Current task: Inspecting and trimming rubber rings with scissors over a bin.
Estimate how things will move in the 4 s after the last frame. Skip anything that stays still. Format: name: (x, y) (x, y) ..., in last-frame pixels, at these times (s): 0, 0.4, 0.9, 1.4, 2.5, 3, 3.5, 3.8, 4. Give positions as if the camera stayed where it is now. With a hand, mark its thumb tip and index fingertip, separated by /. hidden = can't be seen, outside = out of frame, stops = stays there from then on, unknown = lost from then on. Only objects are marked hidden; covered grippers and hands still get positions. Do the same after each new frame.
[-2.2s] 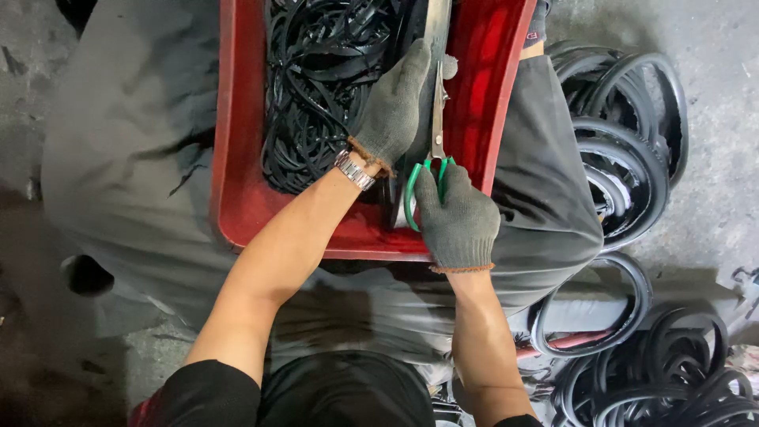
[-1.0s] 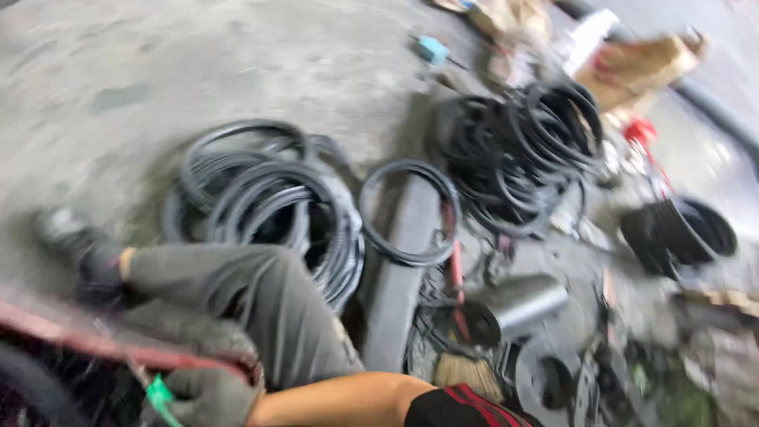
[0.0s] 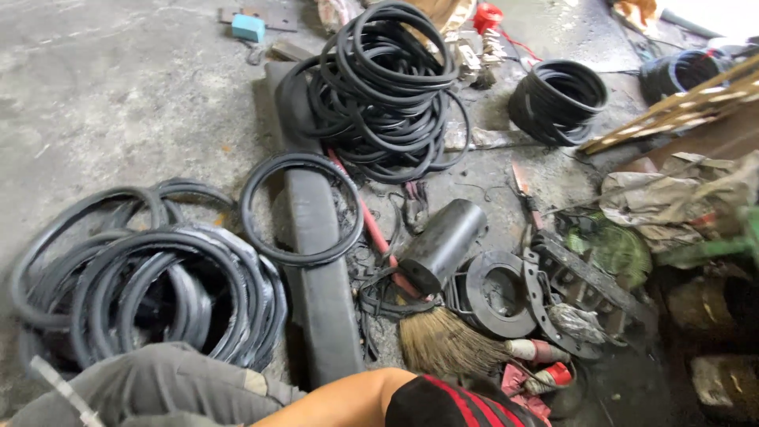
green-handled scissors: (83, 413) (257, 243) (319, 196) (492, 62) (411, 130) (392, 93) (236, 148) outside outside
black rubber ring: hidden (142, 317) (220, 267) (416, 73) (478, 73) (478, 73) (478, 73) hidden hidden
left hand: (133, 234)/(108, 174) (192, 305)/(167, 271) (220, 337)/(200, 303) outside/(50, 425) unknown
right hand: (158, 420)/(149, 415) (195, 299)/(203, 290) (296, 191)/(282, 189) (490, 42)/(477, 43) (401, 130)/(424, 140) (386, 96)/(402, 106) (242, 150)/(250, 142) outside/(14, 340) outside

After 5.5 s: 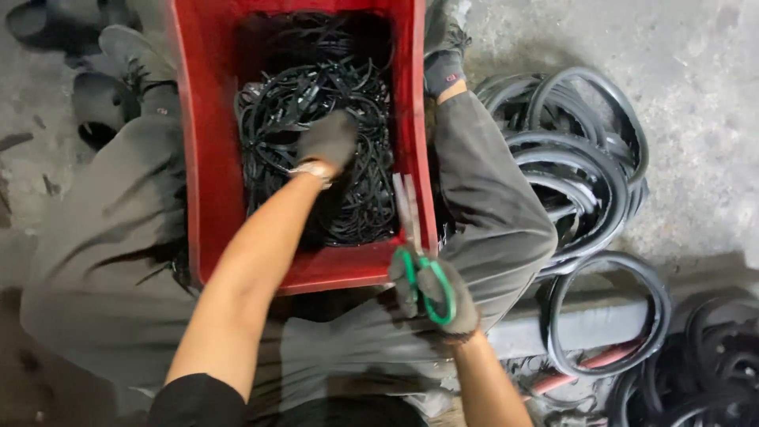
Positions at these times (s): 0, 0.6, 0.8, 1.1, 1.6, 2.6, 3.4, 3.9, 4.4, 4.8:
green-handled scissors: (416, 251) (505, 244) (554, 233) (593, 233) (620, 229) (695, 168) (607, 97) (533, 38) (452, 135) (423, 106)
black rubber ring: (557, 196) (557, 196) (557, 196) (557, 196) (557, 196) (595, 173) (441, 111) (309, 59) (260, 142) (283, 147)
left hand: (346, 128)/(344, 128) (249, 141)/(234, 151) (254, 144)/(250, 159) (293, 153)/(296, 150) (324, 175)/(314, 174) (357, 190)/(343, 190) (303, 178)/(305, 172) (85, 156)/(134, 137) (20, 216)/(82, 214) (138, 210)/(99, 180)
right hand: (429, 274)/(396, 270) (493, 260)/(479, 248) (544, 232)/(532, 224) (582, 228)/(565, 223) (605, 215)/(611, 235) (671, 171)/(720, 175) unknown

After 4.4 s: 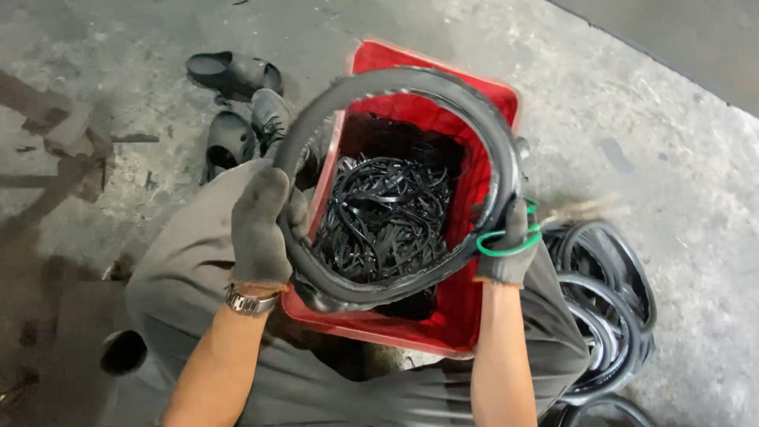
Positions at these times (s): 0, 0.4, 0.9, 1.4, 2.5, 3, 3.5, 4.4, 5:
green-handled scissors: (534, 225) (494, 204) (562, 230) (598, 248) (595, 250) (518, 232) (621, 238) (610, 257) (625, 246)
black rubber ring: (397, 186) (397, 196) (409, 183) (436, 196) (486, 227) (468, 227) (497, 222) (507, 227) (507, 224)
left hand: (275, 175)/(292, 189) (360, 196)/(358, 170) (315, 162)/(318, 165) (334, 165)/(348, 177) (438, 186)/(426, 186) (448, 199)/(436, 214) (428, 169)/(426, 182) (462, 201)/(455, 200) (532, 234)/(523, 222)
right hand: (519, 204)/(503, 200) (472, 203)/(462, 221) (527, 219)/(524, 217) (540, 238)/(556, 244) (568, 237)/(561, 243) (497, 234)/(498, 232) (601, 228)/(586, 227) (599, 244)/(582, 244) (603, 242)/(590, 241)

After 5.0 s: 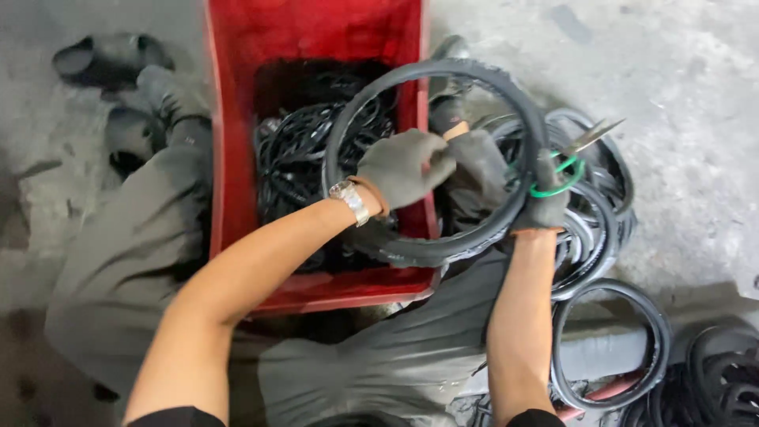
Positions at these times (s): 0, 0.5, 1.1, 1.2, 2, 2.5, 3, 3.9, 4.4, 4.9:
green-handled scissors: (569, 155) (564, 160) (572, 151) (575, 155) (596, 157) (598, 154) (593, 152) (580, 146) stops
black rubber ring: (434, 163) (424, 165) (425, 159) (437, 155) (466, 155) (466, 157) (451, 154) (441, 148) (438, 159) (436, 155)
left hand: (450, 173)/(441, 160) (468, 73)/(467, 106) (334, 256)/(320, 259) (238, 234)/(232, 240) (382, 169)/(382, 159) (384, 181)/(369, 193) (455, 206)/(423, 214) (534, 173)/(512, 179) (478, 220)/(465, 237) (235, 164)/(220, 185)
right hand: (545, 157)/(534, 157) (535, 160)/(527, 159) (543, 147)/(537, 147) (557, 147)/(549, 144) (577, 154)/(565, 143) (580, 153)/(562, 153) (571, 151)/(556, 146) (542, 152)/(548, 151) (540, 145)/(540, 147) (546, 142)/(544, 143)

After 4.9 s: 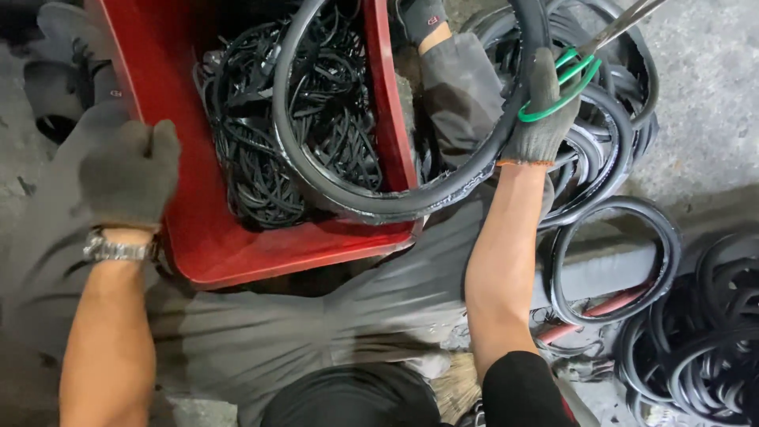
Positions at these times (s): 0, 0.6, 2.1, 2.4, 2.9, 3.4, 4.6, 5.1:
green-handled scissors: (586, 53) (586, 49) (584, 44) (541, 49) (516, 46) (531, 51) (382, 106) (363, 117)
black rubber ring: (409, 89) (409, 85) (396, 60) (381, 66) (365, 72) (386, 86) (315, 118) (315, 127)
left hand: (166, 133)/(157, 160) (450, 184)/(438, 180) (393, 173)/(377, 172) (361, 136)/(353, 143) (241, 77)/(262, 87) outside (296, 165)/(269, 143) (327, 184)/(311, 190)
right hand: (544, 54)/(543, 56) (546, 55)/(541, 60) (544, 48)/(539, 55) (500, 53)/(502, 66) (468, 62)/(485, 61) (484, 73)/(504, 54) (355, 136)/(352, 123) (360, 128)/(345, 140)

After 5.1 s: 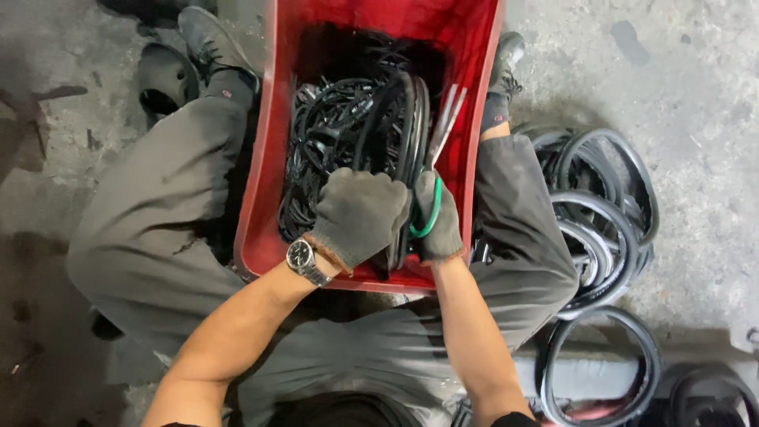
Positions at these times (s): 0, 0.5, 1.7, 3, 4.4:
green-handled scissors: (431, 168) (416, 139) (533, 40) (525, 104) (466, 125)
black rubber ring: (397, 166) (382, 170) (427, 111) (414, 163) (380, 191)
left hand: (401, 210)/(387, 212) (375, 170)/(359, 193) (398, 216)/(367, 155) (313, 255)/(317, 251) (345, 245)/(303, 238)
right hand: (427, 176)/(408, 182) (401, 151)/(389, 138) outside/(518, 21) (539, 69)/(512, 57) (438, 121)/(423, 123)

